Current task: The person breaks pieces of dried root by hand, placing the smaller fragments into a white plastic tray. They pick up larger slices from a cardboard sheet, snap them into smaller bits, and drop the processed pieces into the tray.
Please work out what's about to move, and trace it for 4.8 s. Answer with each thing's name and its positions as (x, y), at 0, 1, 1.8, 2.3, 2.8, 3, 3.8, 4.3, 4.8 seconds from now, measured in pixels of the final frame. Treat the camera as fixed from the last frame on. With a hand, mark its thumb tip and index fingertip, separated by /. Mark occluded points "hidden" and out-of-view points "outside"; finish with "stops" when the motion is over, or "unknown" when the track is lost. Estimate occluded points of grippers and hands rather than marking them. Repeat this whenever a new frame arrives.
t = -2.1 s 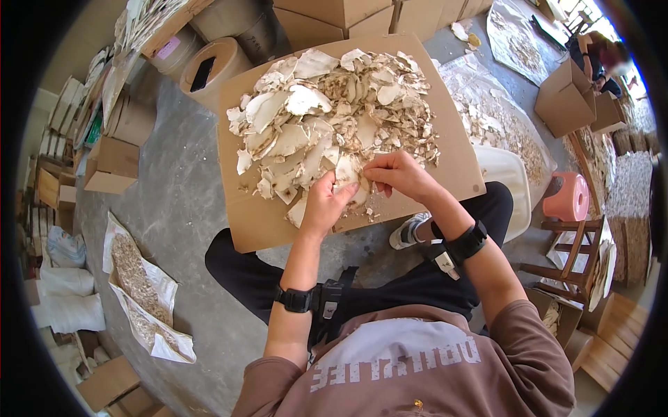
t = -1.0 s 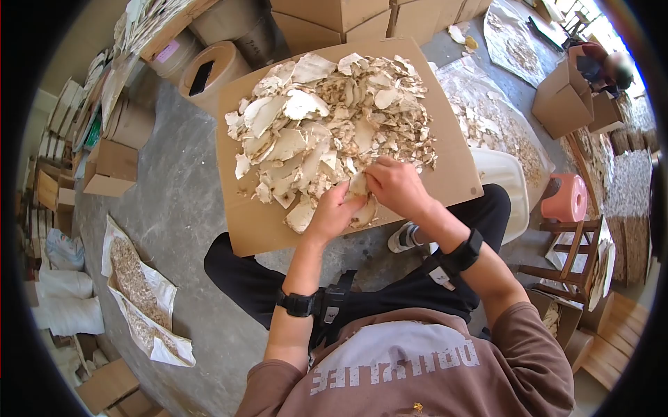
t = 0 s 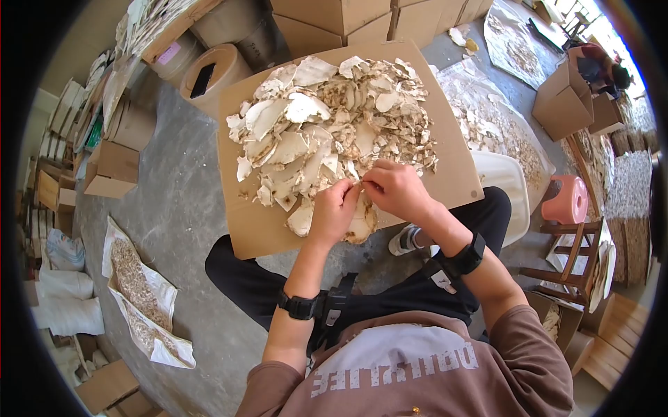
large pale dried root slice: (360, 214) (341, 201) (375, 177) (361, 181) (357, 182) (358, 183) (359, 190) (358, 188) (363, 186)
left hand: (360, 186)/(359, 193) (334, 174)/(339, 174) (354, 172)/(354, 167) (371, 186)/(361, 171) (370, 187)/(358, 171) (370, 189)/(363, 177) (364, 189)/(359, 179) (369, 190)/(366, 181) (375, 189)/(373, 181)
right hand: (369, 185)/(370, 179) (522, 177)/(522, 159) (395, 180)/(388, 186) (384, 189)/(380, 193) (384, 189)/(384, 191) (383, 190)/(381, 195) (390, 184)/(383, 189) (380, 190)/(375, 194) (383, 188)/(381, 192)

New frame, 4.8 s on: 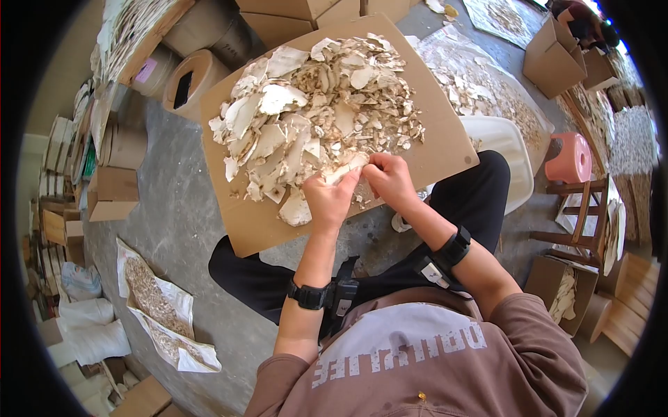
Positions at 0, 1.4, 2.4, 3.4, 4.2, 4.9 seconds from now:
large pale dried root slice: (344, 167) (342, 168) (338, 164) (334, 170) stops
left hand: (356, 169)/(353, 161) (351, 168)/(346, 162) (345, 170)/(342, 159) (343, 164)/(342, 157) (332, 169)/(331, 159) (329, 165)/(332, 160)
right hand: (366, 166)/(365, 170) (360, 166)/(359, 172) (366, 145)/(358, 150) (359, 152)/(357, 153) (359, 144)/(355, 153) (358, 148)/(360, 145)

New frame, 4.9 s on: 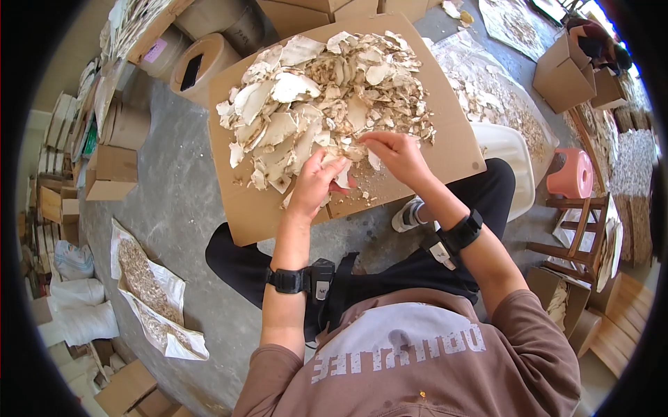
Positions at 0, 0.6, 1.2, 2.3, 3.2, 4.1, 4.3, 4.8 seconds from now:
large pale dried root slice: (340, 161) (331, 161) (340, 182) (343, 170) (343, 179) (354, 184) (386, 152) (427, 138)
left hand: (341, 158)/(343, 153) (336, 156)/(338, 152) (342, 167)/(344, 164) (340, 178)/(337, 172) (350, 175)/(342, 169) (359, 166)/(359, 167) (368, 159)/(369, 156) (380, 158)/(387, 163)
right hand: (370, 144)/(372, 141) (383, 138)/(377, 140) (381, 160)/(388, 149) (369, 157)/(364, 159) (365, 171)/(364, 170) (386, 174)/(378, 177) (412, 157)/(404, 159) (452, 146)/(451, 140)

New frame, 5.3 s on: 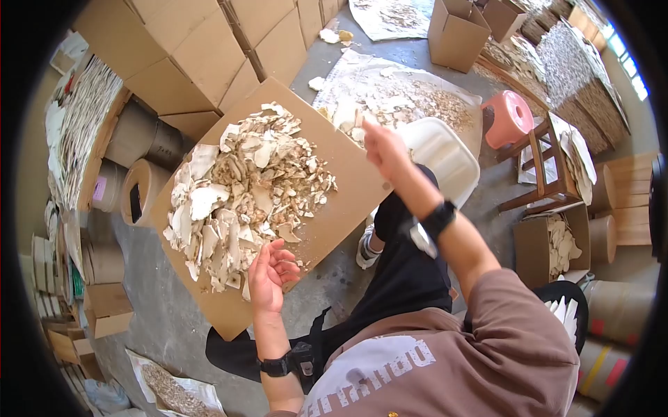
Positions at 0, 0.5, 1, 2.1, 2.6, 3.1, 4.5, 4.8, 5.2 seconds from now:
small brown-edged dried root piece: hidden hidden hidden (287, 224) (282, 230) (284, 234) stops
left hand: (262, 249)/(280, 243) (277, 244)/(290, 241) (279, 244)/(276, 238) (277, 226)/(271, 224) (274, 230)/(281, 233) (277, 238)/(281, 235) (283, 243)/(287, 242) stops
right hand: (365, 124)/(362, 129) (475, 145)/(464, 147) (432, 124)/(432, 115) (292, 212)/(293, 215) (284, 222)/(284, 223) (287, 224)/(286, 231) (285, 223)/(282, 228) (296, 226)/(290, 230) (291, 232)/(288, 230)

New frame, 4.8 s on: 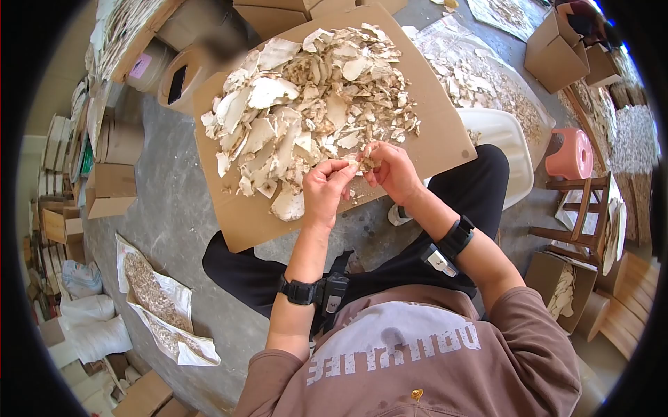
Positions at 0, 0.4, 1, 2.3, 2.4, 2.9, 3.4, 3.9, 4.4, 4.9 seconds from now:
small brown-edged dried root piece: (357, 163) (355, 160) (355, 162) (347, 168) (346, 169) (344, 167) (342, 165) (331, 165) (341, 173) (394, 150)
left hand: (352, 167)/(353, 167) (353, 167)/(351, 164) (343, 164)/(348, 163) (335, 164)/(349, 171) (331, 161)/(345, 171) (342, 157)/(347, 165) (331, 155)/(344, 156) (319, 159)/(332, 146) (326, 158)/(344, 151) (364, 133)/(392, 124)
right hand: (374, 152)/(365, 153) (367, 156)/(363, 153) (364, 168)/(349, 154) (359, 165)/(351, 164) (358, 165)/(349, 167) (351, 167)/(353, 170) (353, 159)/(349, 165) (482, 119)/(469, 117) (535, 161)/(528, 158) (423, 133)/(401, 132)

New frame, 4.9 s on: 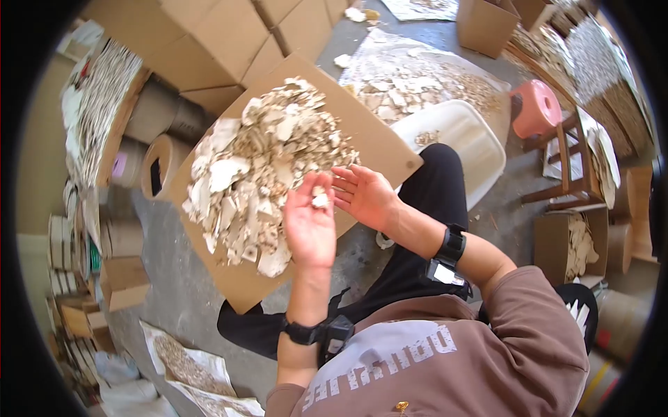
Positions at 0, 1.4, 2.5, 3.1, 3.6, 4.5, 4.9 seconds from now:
left hand: (289, 193)/(311, 175) (288, 235)/(294, 228) (297, 236)/(302, 228) (297, 214)/(301, 209) (289, 215)/(297, 209) (284, 228)/(290, 224) (286, 229)/(292, 224)
right hand: (350, 168)/(330, 174) (359, 149)/(347, 149) (333, 168)/(331, 170) (328, 190)/(313, 199) (391, 142)/(392, 140) (308, 186)/(306, 176) (310, 184)/(309, 180)

